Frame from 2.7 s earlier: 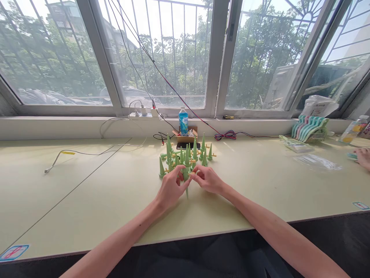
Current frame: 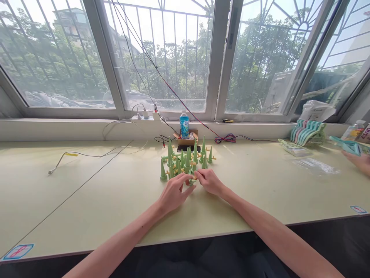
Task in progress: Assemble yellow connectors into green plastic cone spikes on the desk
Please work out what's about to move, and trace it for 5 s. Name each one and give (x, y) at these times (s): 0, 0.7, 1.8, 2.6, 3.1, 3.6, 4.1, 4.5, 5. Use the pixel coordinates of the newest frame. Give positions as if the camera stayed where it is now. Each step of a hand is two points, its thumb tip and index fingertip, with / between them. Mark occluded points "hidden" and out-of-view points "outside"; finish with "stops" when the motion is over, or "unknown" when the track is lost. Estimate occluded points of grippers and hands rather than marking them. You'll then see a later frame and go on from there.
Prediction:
green plastic cone spike: (190, 181) (185, 172) (187, 164) stops
green plastic cone spike: hidden hidden (203, 161) (194, 177) (191, 180) stops
yellow valve connector: hidden (208, 184) (208, 184) (208, 184) (208, 184) (208, 184) (208, 182) (205, 180) (197, 180)
left hand: (193, 185)/(194, 181) (187, 178)/(184, 180) (191, 182)/(191, 184) (193, 184)/(193, 179) (192, 187)/(188, 192) (193, 187)/(188, 192) (192, 187)/(186, 192) stops
right hand: (194, 172)/(201, 181) (208, 159)/(210, 169) (203, 165)/(204, 166) (194, 178)/(195, 179) (195, 179)/(196, 182) (206, 185)/(205, 175) (207, 183)/(207, 179) (205, 183)/(205, 182) (198, 180)/(199, 182)

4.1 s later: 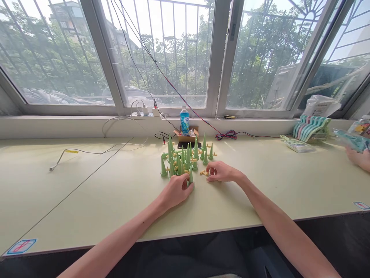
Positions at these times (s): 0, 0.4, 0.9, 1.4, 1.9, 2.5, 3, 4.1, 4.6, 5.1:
green plastic cone spike: (191, 177) (191, 178) (190, 178) (197, 183) (199, 187) (189, 175) (190, 175) (193, 179) (191, 176) (196, 183)
yellow valve connector: (209, 178) (206, 176) (198, 176) (199, 176) (200, 176) (197, 179) (196, 178) (197, 178) (198, 177) (198, 181)
left hand: (193, 184)/(186, 188) (192, 186)/(186, 190) (192, 185)/(185, 190) (196, 188)/(194, 192) (199, 190)/(194, 197) (192, 178)/(189, 183) (193, 179)/(190, 185) (194, 183)/(195, 182) (194, 180)/(194, 180) (194, 185)/(197, 185)
right hand: (208, 180)/(208, 175) (206, 180)/(206, 179) (199, 177)/(199, 179) (199, 177)/(192, 176) (207, 179)/(200, 177) (202, 183)/(198, 183) (200, 183)/(197, 184) (201, 179)/(199, 185) (199, 179)/(199, 182) (200, 178)/(203, 185)

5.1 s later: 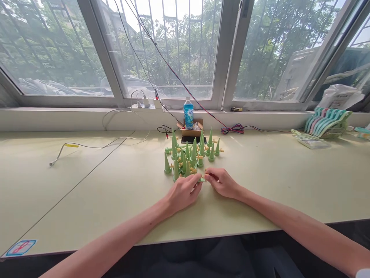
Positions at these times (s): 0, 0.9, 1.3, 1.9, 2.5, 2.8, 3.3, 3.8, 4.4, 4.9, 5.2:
green plastic cone spike: (201, 180) (197, 191) (195, 189) (197, 190) (200, 187) (198, 185) (197, 182) stops
left hand: (199, 182)/(202, 182) (199, 189)/(201, 191) (199, 186)/(202, 187) (198, 187)/(202, 184) (194, 186)/(203, 187) (197, 184)/(201, 187) (196, 183)/(203, 179) stops
right hand: (205, 175)/(209, 182) (205, 187)/(212, 189) (204, 186)/(214, 189) (206, 183)/(212, 188) (205, 178)/(211, 189) (204, 176)/(210, 188) (203, 174)/(212, 182) (205, 175)/(204, 178) (205, 177)/(211, 184) (204, 177)/(204, 181) (205, 176)/(205, 182)

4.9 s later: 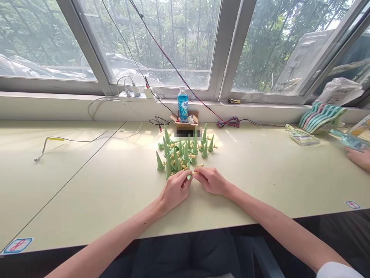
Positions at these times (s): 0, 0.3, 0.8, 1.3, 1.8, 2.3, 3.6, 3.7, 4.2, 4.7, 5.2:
green plastic cone spike: (189, 177) (189, 178) (189, 179) (186, 177) (189, 182) (190, 182) (188, 183) (188, 182) (190, 186) (189, 185) (192, 183)
yellow valve connector: (195, 174) (195, 174) (194, 176) (194, 175) (194, 179) (194, 177) (194, 179) (194, 179) (196, 181) stops
left hand: (192, 178)/(194, 177) (190, 179)/(194, 178) (191, 179)/(194, 178) (190, 179)/(192, 177) (191, 183)/(193, 183) (188, 184)/(192, 183) (189, 184)/(192, 186) (189, 184)/(191, 186) (189, 187)/(190, 190) (189, 185)/(192, 186) (189, 185)/(191, 185)
right hand: (197, 175)/(197, 178) (197, 174)/(197, 180) (196, 175)/(202, 182) (195, 180)/(194, 179) (196, 178)/(203, 183) (196, 177)/(204, 182) (196, 179)/(201, 184) (196, 180)/(203, 184) (197, 181)/(205, 186) (196, 181)/(195, 184) (197, 181)/(199, 185)

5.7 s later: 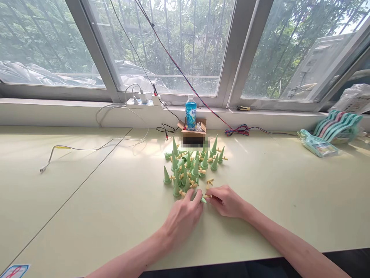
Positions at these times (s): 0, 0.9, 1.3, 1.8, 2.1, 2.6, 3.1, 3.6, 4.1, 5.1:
green plastic cone spike: (202, 199) (202, 196) (200, 194) (197, 192) (197, 192) (203, 189) (204, 186) (203, 191) (203, 192) (202, 195)
left hand: (198, 202)/(204, 197) (200, 199)/(204, 193) (199, 197)/(203, 190) (197, 197)/(201, 191) (197, 197)/(200, 190) (201, 195)/(206, 192) (205, 194)/(211, 177) (202, 194)/(209, 196) (203, 195)/(209, 197) (203, 198)/(205, 203)
right hand: (208, 197)/(210, 203) (209, 197)/(212, 202) (208, 195)/(210, 201) (205, 194)/(206, 200) (205, 194)/(206, 200) (208, 193)/(211, 200) (211, 191)/(216, 198) (209, 190)/(214, 199) (209, 188)/(216, 198) (209, 192)/(219, 198)

